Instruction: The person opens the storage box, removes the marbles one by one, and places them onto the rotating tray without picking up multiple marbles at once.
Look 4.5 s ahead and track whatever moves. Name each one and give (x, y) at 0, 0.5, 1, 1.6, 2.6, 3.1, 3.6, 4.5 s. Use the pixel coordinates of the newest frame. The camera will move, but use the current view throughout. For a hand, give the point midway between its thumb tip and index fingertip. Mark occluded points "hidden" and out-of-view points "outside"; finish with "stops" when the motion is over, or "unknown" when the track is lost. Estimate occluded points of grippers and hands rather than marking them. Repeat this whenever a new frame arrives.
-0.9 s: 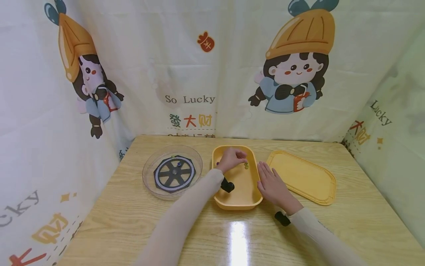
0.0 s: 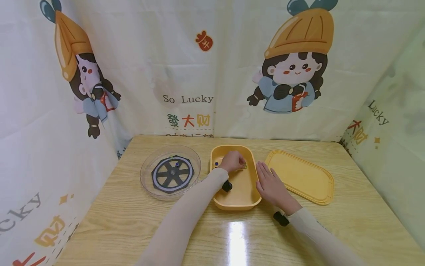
green glass marble: (245, 168) hidden hidden hidden (247, 162) (238, 161) (208, 159) (189, 163)
left hand: (246, 167) (247, 167) (247, 168) (247, 167) (249, 160) (238, 162) (207, 159) (188, 163)

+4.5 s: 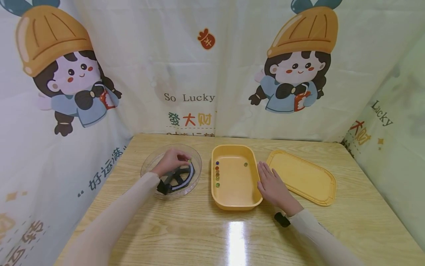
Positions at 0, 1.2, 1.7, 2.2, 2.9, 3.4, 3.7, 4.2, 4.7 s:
left hand: (189, 162) (191, 170) (190, 168) (192, 164) (214, 147) (236, 147) (243, 151) (249, 157) (248, 164)

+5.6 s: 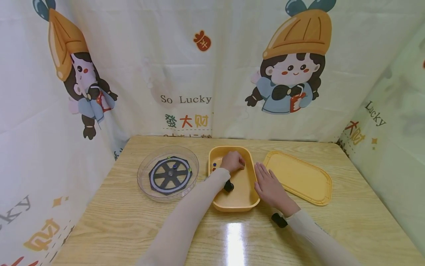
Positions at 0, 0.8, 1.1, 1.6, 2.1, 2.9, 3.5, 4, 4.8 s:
green glass marble: (242, 167) (242, 163) (241, 162) (238, 163) (222, 160) (184, 163) (166, 170) (164, 175) (163, 176)
left hand: (245, 168) (245, 163) (243, 163) (240, 165) (224, 162) (184, 165) (165, 173) (163, 178) (162, 178)

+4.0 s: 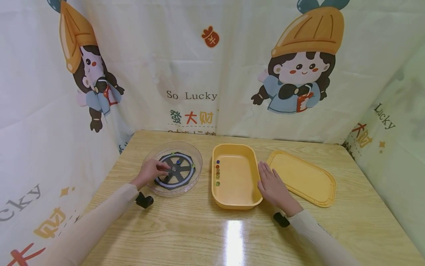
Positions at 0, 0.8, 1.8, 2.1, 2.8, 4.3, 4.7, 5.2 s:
left hand: (167, 173) (166, 174) (149, 155) (145, 156) (144, 158) (141, 161) (142, 161) (140, 165)

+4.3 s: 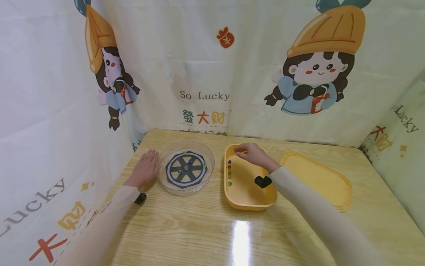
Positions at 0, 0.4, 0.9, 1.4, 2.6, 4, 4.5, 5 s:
blue glass marble: (230, 162) (230, 162) (230, 162) (229, 162) (233, 151) (189, 162) (190, 171) (191, 173)
right hand: (235, 153) (232, 158) (230, 162) (229, 164) (233, 152) (188, 164) (190, 172) (190, 172)

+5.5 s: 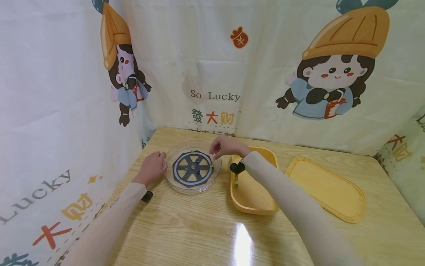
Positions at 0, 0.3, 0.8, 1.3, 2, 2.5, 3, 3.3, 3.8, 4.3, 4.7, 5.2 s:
red glass marble: (236, 169) (236, 169) (236, 169) (236, 169) (236, 169) (237, 168) (238, 165) (240, 154) (218, 138) (196, 144) (189, 152) (185, 160)
right hand: (211, 158) (227, 159) (239, 166) (239, 168) (237, 170) (237, 171) (238, 168) (240, 156) (217, 140) (195, 146) (187, 153) (185, 162)

